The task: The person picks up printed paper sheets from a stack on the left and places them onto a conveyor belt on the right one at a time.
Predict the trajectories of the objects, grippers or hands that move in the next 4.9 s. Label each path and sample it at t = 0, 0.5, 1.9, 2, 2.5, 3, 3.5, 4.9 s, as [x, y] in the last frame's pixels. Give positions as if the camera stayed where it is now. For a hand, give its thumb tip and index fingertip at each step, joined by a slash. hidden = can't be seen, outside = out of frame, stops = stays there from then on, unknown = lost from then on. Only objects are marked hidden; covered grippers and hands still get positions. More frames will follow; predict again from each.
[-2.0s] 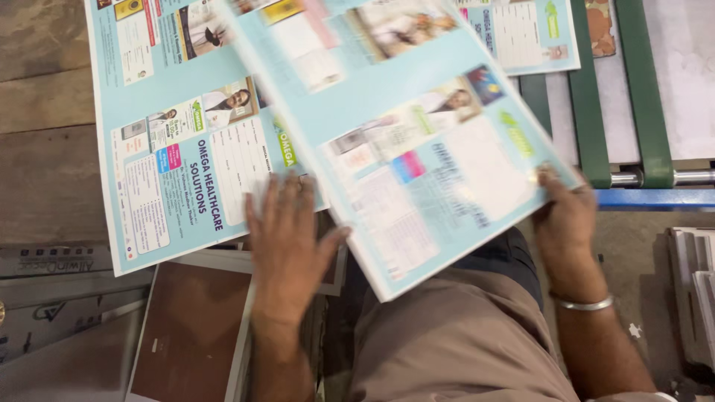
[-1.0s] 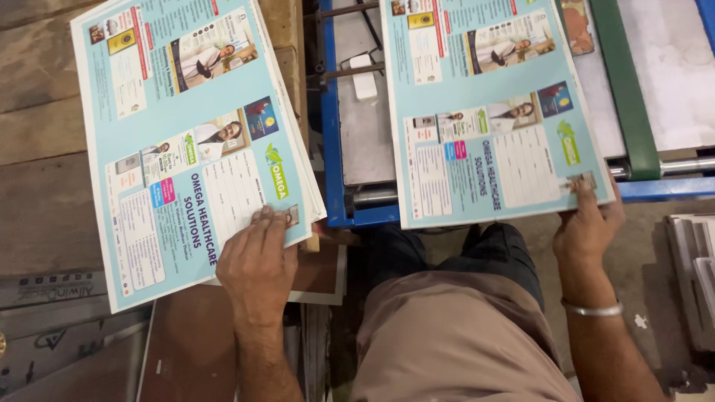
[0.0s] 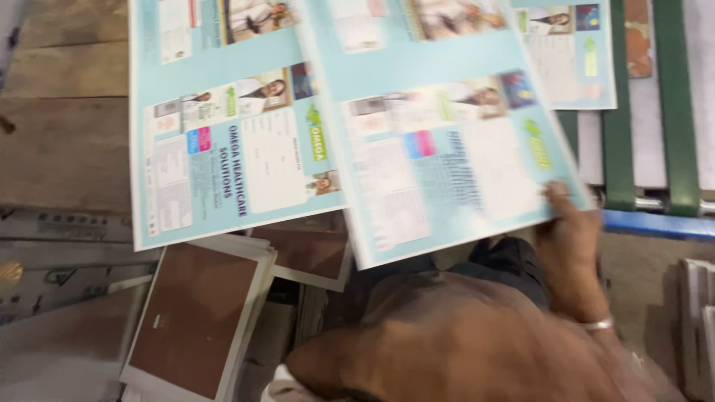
light blue printed sheet: [436, 95] [557, 134] [644, 2] [644, 2] [644, 2] [644, 2] hidden hidden
light blue printed sheet: [223, 95] [223, 95] [266, 77] [321, 84] [523, 100] [556, 143] [553, 102] [466, 16]
light blue printed sheet: hidden hidden [328, 148] [328, 148] [328, 148] [264, 94] [266, 92] [571, 102]
left hand: [443, 281]/[436, 228] [405, 238]/[381, 196] [285, 209]/[280, 175] [353, 209]/[355, 175] [346, 218]/[335, 182] [331, 212]/[332, 188] [325, 222]/[330, 193] [329, 205]/[331, 185]
right hand: [553, 193]/[552, 182] [626, 242]/[637, 226] [530, 204]/[515, 191] [488, 226]/[470, 205] [601, 182]/[619, 177] [607, 261]/[618, 250] [601, 193]/[612, 189] [636, 208]/[653, 200]

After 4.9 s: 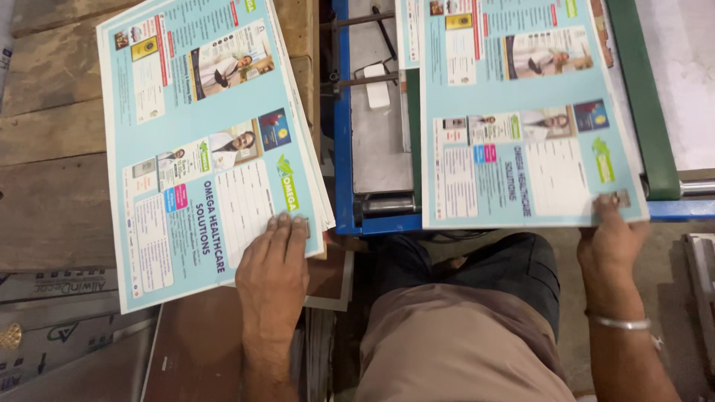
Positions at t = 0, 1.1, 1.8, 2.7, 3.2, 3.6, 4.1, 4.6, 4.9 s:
light blue printed sheet: [525, 106] [506, 57] [506, 57] [506, 57] hidden hidden hidden hidden hidden
light blue printed sheet: [203, 140] [205, 146] [357, 146] [514, 131] [504, 69] outside stops
light blue printed sheet: hidden hidden [167, 147] [210, 134] [209, 131] [287, 140] [484, 96] [515, 148] [515, 124]
light blue printed sheet: hidden hidden hidden hidden hidden [136, 164] [136, 164] [210, 126] [211, 125]
left hand: [299, 238]/[297, 218] [283, 256]/[289, 224] [387, 265]/[353, 214] [296, 234]/[291, 215] [292, 249]/[291, 224] [394, 242]/[379, 205] [311, 233]/[296, 202] [303, 226]/[298, 207] [304, 231]/[300, 212]
right hand: [604, 197]/[619, 186] [534, 196]/[523, 187] [499, 199]/[494, 199] [598, 231]/[605, 217] [550, 180]/[540, 173] [450, 242]/[427, 221] [578, 178]/[591, 167] [592, 256]/[601, 245] [591, 219]/[596, 210]

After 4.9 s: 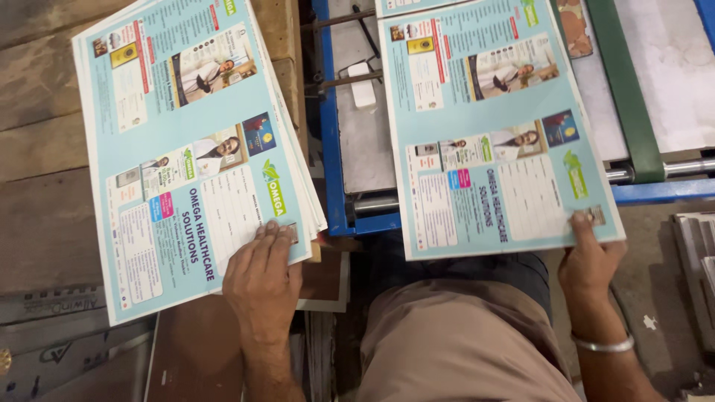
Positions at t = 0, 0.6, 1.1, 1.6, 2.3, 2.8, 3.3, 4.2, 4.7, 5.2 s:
light blue printed sheet: [495, 128] [482, 60] [482, 60] [482, 60] [482, 60] hidden hidden hidden hidden hidden
light blue printed sheet: [184, 147] [169, 155] [334, 140] [503, 118] [487, 114] [473, 56] [473, 56] [473, 56] hidden hidden
light blue printed sheet: hidden [275, 200] [275, 200] [275, 200] [182, 149] [172, 150] [313, 140] [498, 146] [487, 87] [465, 47]
light blue printed sheet: hidden hidden hidden hidden hidden [283, 232] [283, 232] [283, 232] [181, 150] [205, 169]
left hand: [289, 247]/[284, 229] [225, 257]/[218, 221] [408, 277]/[386, 228] [285, 238]/[282, 215] [300, 247]/[288, 225] [250, 252]/[248, 225] [423, 275]/[404, 224] [286, 243]/[278, 222] [288, 243]/[280, 225] [317, 248]/[320, 221]
right hand: [576, 217]/[581, 207] [512, 198]/[500, 188] [456, 205]/[452, 191] [586, 202]/[601, 187] [566, 195]/[585, 189] [511, 202]/[498, 194] [435, 225]/[424, 208] [587, 244]/[590, 232] [563, 170]/[564, 162] [456, 228]/[436, 214]

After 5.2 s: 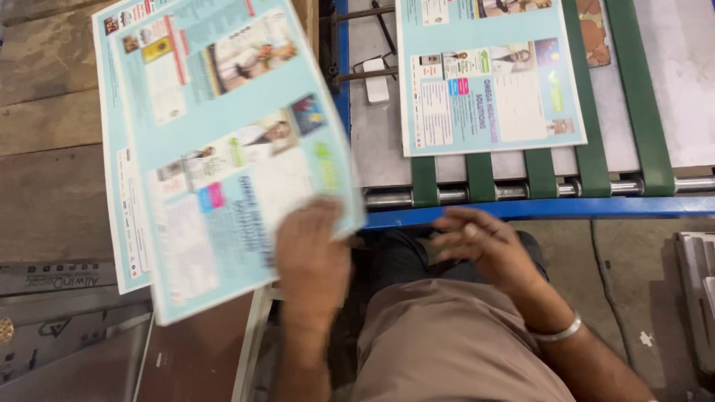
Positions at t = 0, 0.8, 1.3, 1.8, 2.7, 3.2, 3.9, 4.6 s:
light blue printed sheet: [229, 151] [520, 112] [510, 139] [502, 75] [550, 40] [550, 40] hidden hidden
light blue printed sheet: [115, 156] [115, 156] [211, 125] [216, 119] [447, 99] [519, 143] [505, 85] [504, 48]
light blue printed sheet: hidden hidden hidden hidden [206, 125] [211, 114] [216, 123] [331, 115]
left hand: [330, 239]/[336, 212] [302, 219]/[296, 188] [302, 229]/[300, 206] [307, 242]/[301, 209] [341, 237]/[316, 198] [306, 222]/[301, 200] [311, 237]/[301, 210] [438, 262]/[423, 211]
right hand: [467, 229]/[448, 215] [613, 208]/[618, 192] [600, 239]/[605, 224] [555, 184]/[546, 174] [545, 187]/[557, 188] [590, 248]/[599, 235] [564, 175]/[554, 168] [442, 219]/[427, 210]

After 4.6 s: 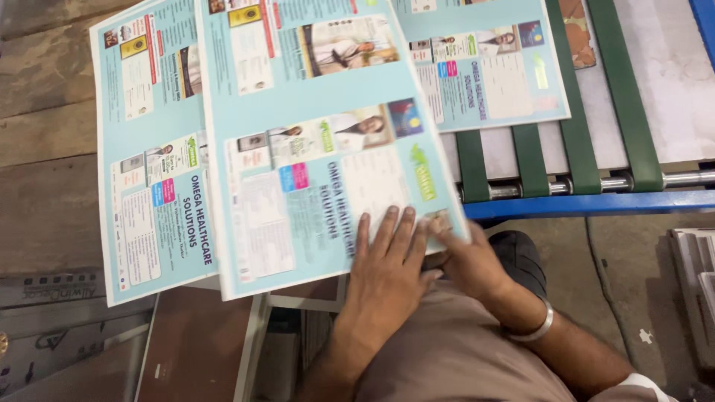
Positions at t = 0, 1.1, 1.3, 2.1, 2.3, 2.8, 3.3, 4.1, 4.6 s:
light blue printed sheet: [324, 128] [504, 138] [503, 112] [488, 53] [488, 53] [488, 53] [488, 53] hidden hidden
light blue printed sheet: [151, 151] [151, 151] [209, 133] [285, 133] [337, 115] [505, 107] [502, 133] [441, 91] [441, 91]
light blue printed sheet: hidden hidden hidden [156, 146] [156, 146] [156, 146] [219, 123] [191, 159] [405, 116]
left hand: [433, 271]/[416, 221] [303, 243]/[289, 211] [305, 243]/[291, 212] [381, 241]/[374, 202] [428, 267]/[406, 217] [291, 229]/[290, 208] [299, 227]/[293, 204] [306, 217]/[310, 186] [350, 232]/[310, 187]
right hand: [436, 227]/[423, 219] [592, 230]/[596, 217] [588, 191]/[596, 185] [443, 243]/[418, 218] [446, 210]/[440, 197] [586, 199]/[597, 187] [584, 234]/[590, 226] [472, 207]/[453, 194] [518, 182]/[524, 167]

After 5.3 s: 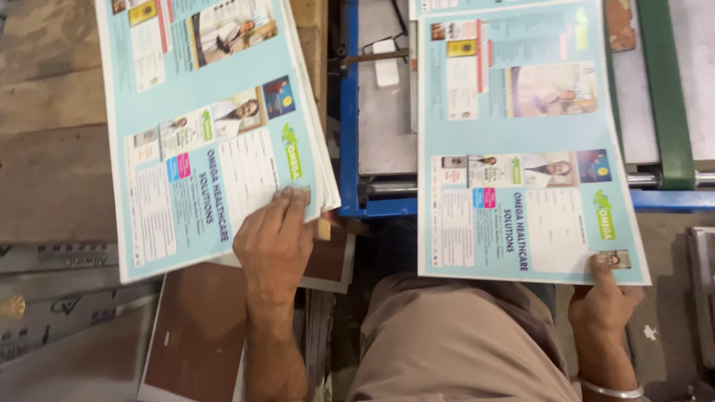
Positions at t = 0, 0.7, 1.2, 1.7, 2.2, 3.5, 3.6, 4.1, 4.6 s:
light blue printed sheet: [523, 143] [518, 66] [503, 30] [503, 30] [503, 30] hidden hidden hidden hidden
light blue printed sheet: [203, 112] [210, 119] [275, 131] [508, 80] [520, 141] [525, 34] stops
light blue printed sheet: hidden hidden [128, 154] [128, 154] [202, 117] [338, 119] [360, 101] [533, 93] [523, 117]
light blue printed sheet: hidden hidden hidden hidden hidden [163, 129] [163, 129] [163, 129] [213, 108]
left hand: [304, 207]/[299, 191] [320, 234]/[311, 201] [367, 232]/[362, 198] [325, 226]/[310, 192] [308, 214]/[305, 199] [439, 255]/[427, 207] [424, 257]/[408, 211] [301, 214]/[302, 190] [302, 220]/[302, 197]
right hand: [595, 257]/[607, 241] [583, 156]/[577, 150] [469, 225]/[448, 200] [578, 178]/[595, 161] [582, 249]/[593, 236] [447, 220]/[436, 194] [475, 196]/[472, 179] [611, 192]/[623, 176] [599, 224]/[603, 215]

